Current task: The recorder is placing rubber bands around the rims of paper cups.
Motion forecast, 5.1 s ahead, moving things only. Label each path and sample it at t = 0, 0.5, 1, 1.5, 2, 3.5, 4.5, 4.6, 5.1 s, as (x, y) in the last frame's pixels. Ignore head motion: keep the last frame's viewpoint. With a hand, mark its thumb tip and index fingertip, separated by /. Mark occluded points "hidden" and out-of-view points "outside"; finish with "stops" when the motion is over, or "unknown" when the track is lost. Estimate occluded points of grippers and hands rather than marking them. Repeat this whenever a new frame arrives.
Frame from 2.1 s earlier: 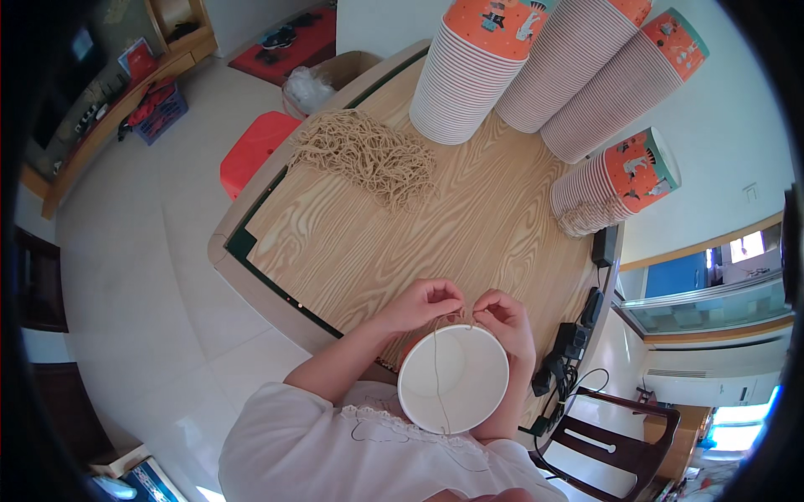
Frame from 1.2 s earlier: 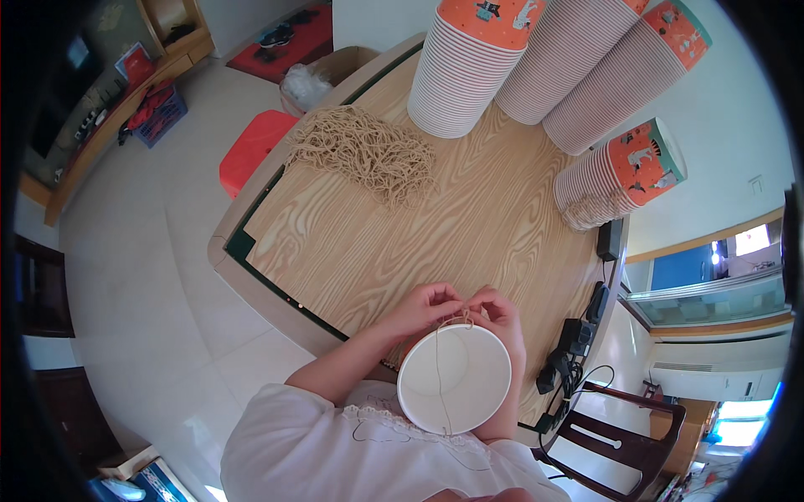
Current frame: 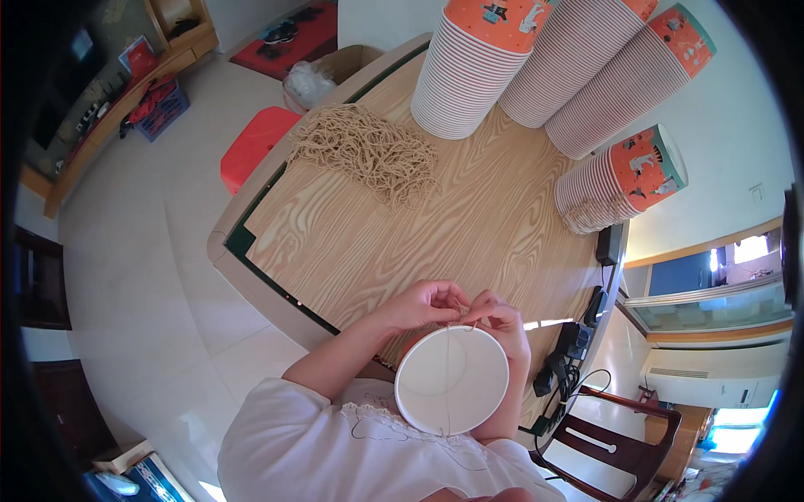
left hand: (458, 318)/(467, 305) (461, 317)/(470, 305) (462, 315)/(467, 311) (461, 319)/(467, 313) (451, 312)/(459, 310) (469, 314)/(467, 312) (465, 303)/(466, 297) stops

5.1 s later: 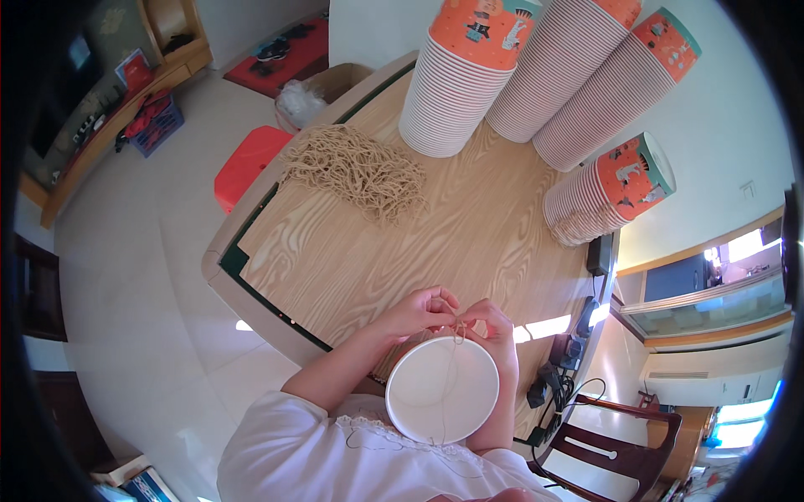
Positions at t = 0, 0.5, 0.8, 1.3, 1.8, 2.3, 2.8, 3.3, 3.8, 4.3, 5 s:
left hand: (452, 322)/(454, 308) (452, 319)/(455, 307) (453, 326)/(458, 311) (450, 327)/(460, 312) (456, 331)/(462, 325) (453, 332)/(457, 329) (448, 325)/(455, 312) (449, 319)/(455, 306) (446, 310)/(448, 306) (451, 317)/(450, 317) (449, 316)/(447, 316)
right hand: (457, 333)/(464, 322) (460, 328)/(463, 321) (460, 328)/(463, 322) (456, 339)/(457, 331) (456, 337)/(463, 330) (455, 338)/(459, 331) (452, 331)/(459, 319) (452, 326)/(458, 317) (453, 323)/(456, 317) (468, 303)/(463, 311) (456, 310)/(454, 312)

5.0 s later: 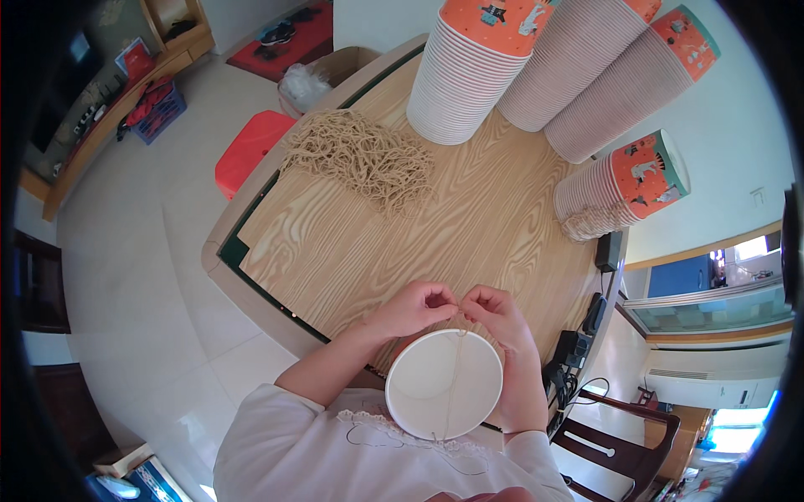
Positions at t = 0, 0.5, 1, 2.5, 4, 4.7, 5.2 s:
orange printed paper cup: (443, 383) (444, 383) (445, 382) (448, 384) (422, 384) (419, 297) (515, 255)
tan twine string: (454, 376) (453, 375) (450, 376) (456, 378) (473, 373) hidden hidden
left hand: (457, 312)/(455, 313) (455, 306)/(452, 307) (453, 309)/(453, 308) (446, 320)/(458, 302) (363, 364)/(377, 361) (358, 317)/(368, 305) (452, 292)/(450, 223)
right hand: (464, 306)/(462, 308) (461, 322)/(460, 318) (456, 324)/(460, 316) (479, 366)/(480, 347) (471, 350)/(462, 335) (474, 295)/(462, 291) (572, 266)/(553, 257)

